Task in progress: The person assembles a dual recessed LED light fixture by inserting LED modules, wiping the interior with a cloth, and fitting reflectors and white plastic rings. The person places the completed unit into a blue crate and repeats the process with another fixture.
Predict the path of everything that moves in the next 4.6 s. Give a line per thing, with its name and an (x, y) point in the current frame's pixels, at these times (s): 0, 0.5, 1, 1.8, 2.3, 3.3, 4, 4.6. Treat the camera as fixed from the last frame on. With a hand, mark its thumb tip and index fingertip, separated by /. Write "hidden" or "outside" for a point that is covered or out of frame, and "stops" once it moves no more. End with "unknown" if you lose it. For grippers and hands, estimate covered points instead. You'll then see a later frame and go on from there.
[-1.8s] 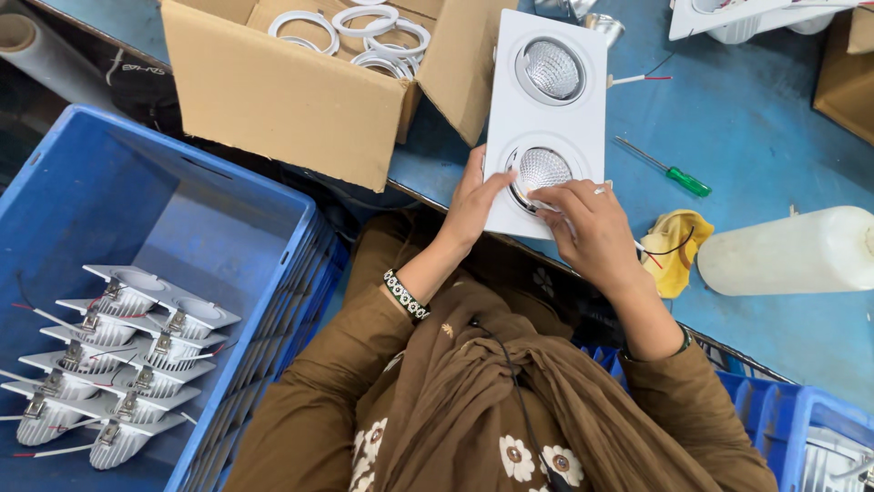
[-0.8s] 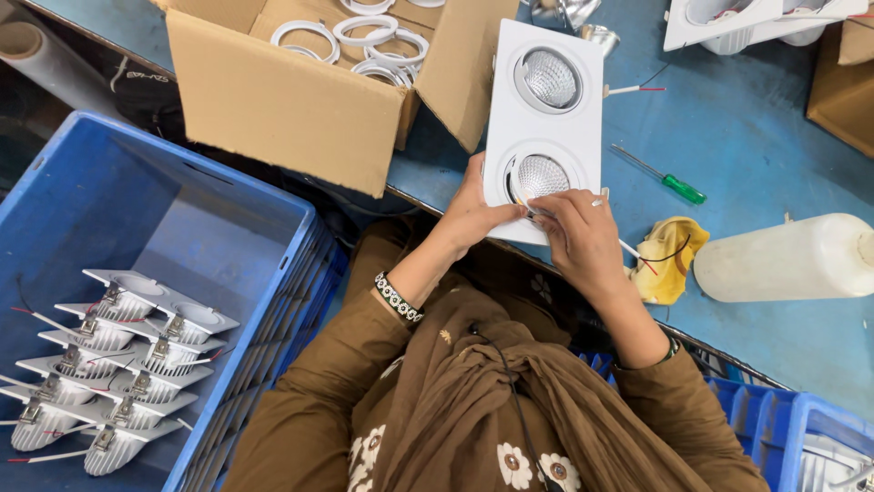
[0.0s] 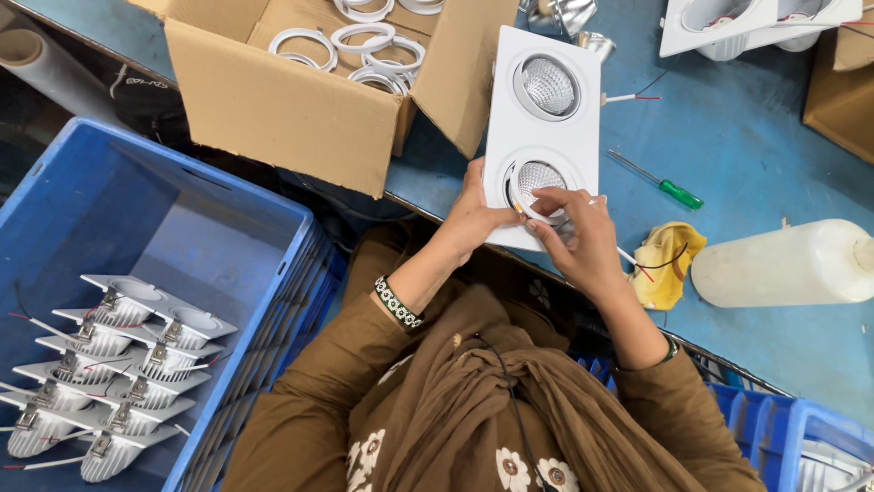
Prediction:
left hand: (519, 217)/(498, 159) (515, 212)/(497, 158) (510, 201)/(496, 159) (521, 216)/(498, 157) (517, 211)/(495, 157) (502, 186)/(499, 159) (512, 195)/(498, 159) (509, 184)/(498, 157)
right hand: (532, 224)/(539, 197) (530, 221)/(531, 207) (533, 221)/(534, 210) (532, 221)/(533, 208) (537, 224)/(531, 208) (533, 221)/(533, 217) stops

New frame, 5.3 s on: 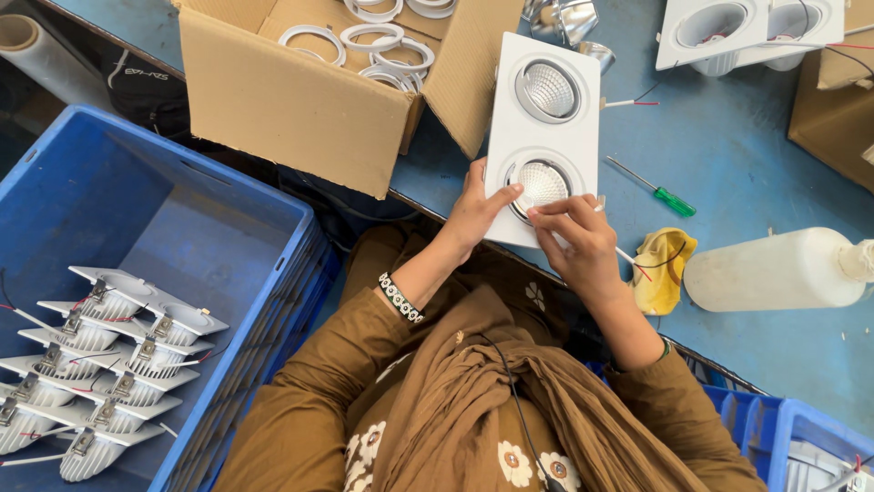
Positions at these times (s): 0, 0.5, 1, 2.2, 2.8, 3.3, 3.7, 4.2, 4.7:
left hand: (519, 185)/(501, 161) (519, 191)/(499, 164) (517, 191)/(499, 165) (513, 190)/(498, 165) (512, 191)/(499, 165) (503, 184)/(501, 165) stops
right hand: (536, 223)/(534, 218) (539, 231)/(536, 225) (537, 232)/(532, 223) (534, 230)/(527, 219) (535, 236)/(534, 222) (600, 96)/(607, 25) (527, 92)/(557, 30) (537, 68)/(575, 0) (552, 154)/(585, 75)

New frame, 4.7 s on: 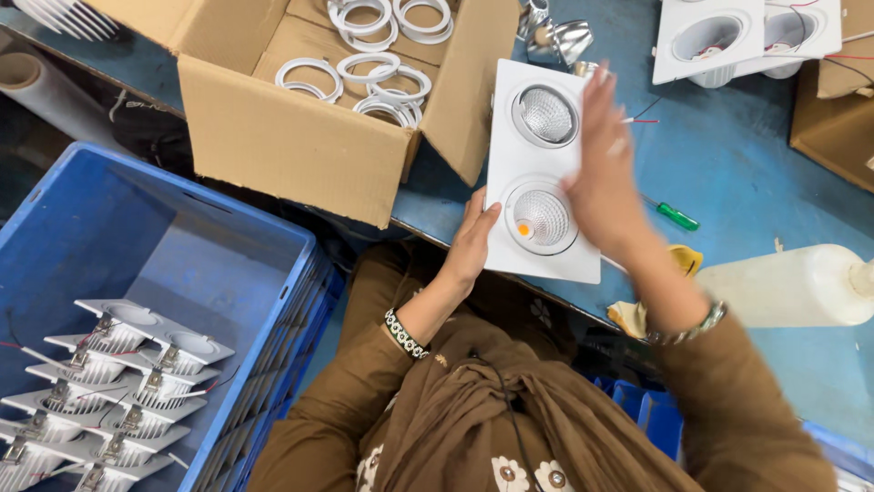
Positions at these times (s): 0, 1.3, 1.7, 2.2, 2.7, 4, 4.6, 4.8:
white dual LED light fixture: (545, 169) (544, 184) (551, 181) (551, 181) (551, 181) (548, 197) (539, 242) (537, 242)
white plastic ring: (541, 217) (541, 228) (546, 226) (546, 226) (546, 226) (528, 237) (504, 282) (504, 284)
white plastic ring: (367, 66) (367, 66) (367, 66) outside (590, 286) (634, 220) (573, 188) (569, 189)
left hand: (494, 206)/(500, 187) (504, 188)/(505, 184) (404, 54)/(391, 36) (366, 3)/(367, 0) (538, 278)/(559, 280) (515, 180)/(523, 176) (504, 215)/(513, 204) (505, 215)/(514, 202)
right hand: (545, 180)/(573, 103) (672, 287)/(664, 276) (658, 284)/(655, 276) (699, 311)/(703, 300) (694, 351)/(645, 259) (659, 244)/(635, 184) (555, 227)/(575, 161) (553, 225)/(575, 157)

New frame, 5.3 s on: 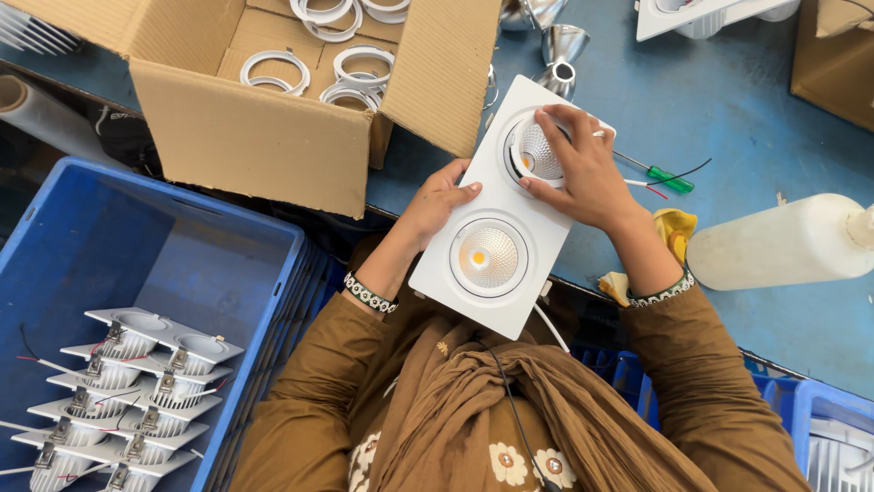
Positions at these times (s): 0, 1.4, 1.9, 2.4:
right hand: (524, 186)/(540, 117) (493, 156)/(531, 75) (506, 133)/(567, 21) (540, 115)/(610, 29)

